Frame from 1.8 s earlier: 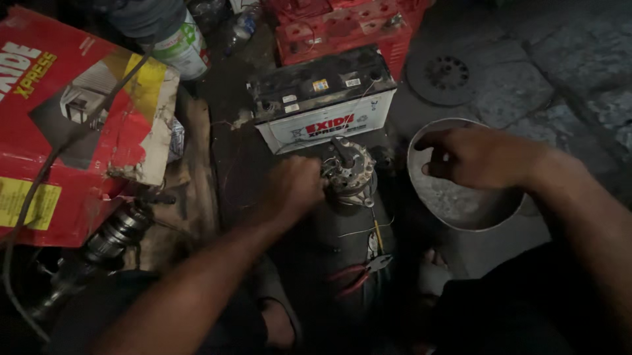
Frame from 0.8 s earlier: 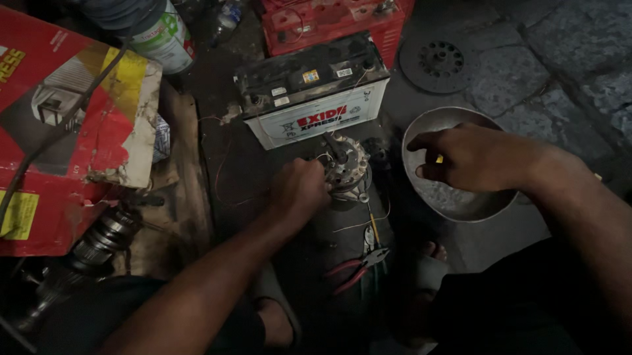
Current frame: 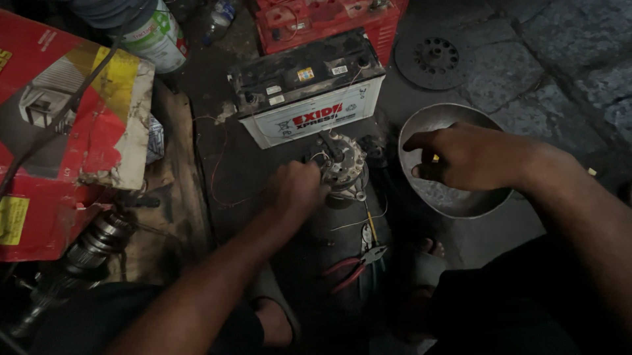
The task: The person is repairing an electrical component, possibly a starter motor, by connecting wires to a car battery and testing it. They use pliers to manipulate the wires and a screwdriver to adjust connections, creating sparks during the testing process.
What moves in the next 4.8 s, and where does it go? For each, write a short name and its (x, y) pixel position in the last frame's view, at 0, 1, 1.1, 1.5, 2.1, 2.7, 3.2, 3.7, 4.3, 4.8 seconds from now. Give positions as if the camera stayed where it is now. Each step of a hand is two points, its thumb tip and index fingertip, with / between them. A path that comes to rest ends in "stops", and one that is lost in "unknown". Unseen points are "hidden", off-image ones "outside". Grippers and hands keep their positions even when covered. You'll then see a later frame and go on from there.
thin pale wire lead: (360, 223) (360, 223) (357, 227) (321, 240) (348, 227) (384, 209) (382, 209) (391, 213) (392, 218) (387, 215)
small metal knife blade: hidden hidden hidden hidden hidden (378, 182) (377, 152) (396, 156) (380, 152) (378, 155)
left hand: (326, 192)/(312, 184) (273, 102)/(251, 87) (279, 101)/(256, 86) (295, 83)/(268, 64) (395, 224)/(360, 229) (389, 220)/(384, 221) (385, 235)/(367, 236) (393, 277)/(373, 282) (393, 297)/(377, 279) (390, 294)/(372, 287)
right hand: (413, 173)/(405, 148) (356, 225)/(371, 226) (375, 206)/(385, 211) (357, 217)/(355, 225) (350, 256)/(352, 248) (404, 204)/(396, 205) (392, 164)/(387, 168) (409, 160)/(405, 164) (393, 157)/(394, 163) (387, 162)/(388, 161)

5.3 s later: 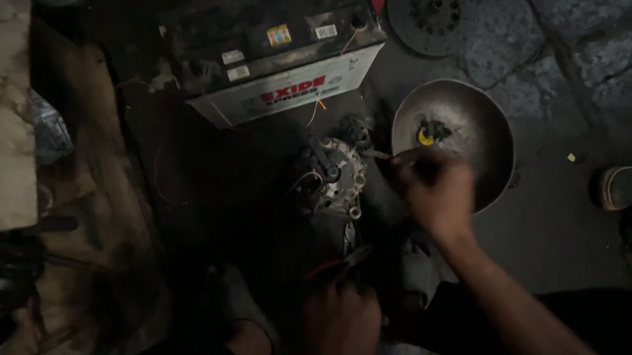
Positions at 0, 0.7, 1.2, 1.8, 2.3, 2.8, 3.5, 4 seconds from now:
small metal knife blade: (379, 155) (380, 151) (363, 254) hidden hidden hidden hidden hidden
left hand: (382, 309)/(362, 295) (386, 311)/(369, 304) (338, 286)/(326, 288) (350, 308)/(342, 315) (359, 301)/(347, 305) (370, 297)/(345, 262) (377, 312)/(345, 270) (359, 300)/(351, 315)
right hand: (396, 168)/(397, 163) (405, 172)/(401, 168) (366, 268)/(356, 260) (380, 304)/(375, 290) (376, 305)/(374, 282) (372, 307)/(365, 273) (375, 308)/(372, 279) (380, 289)/(376, 276)

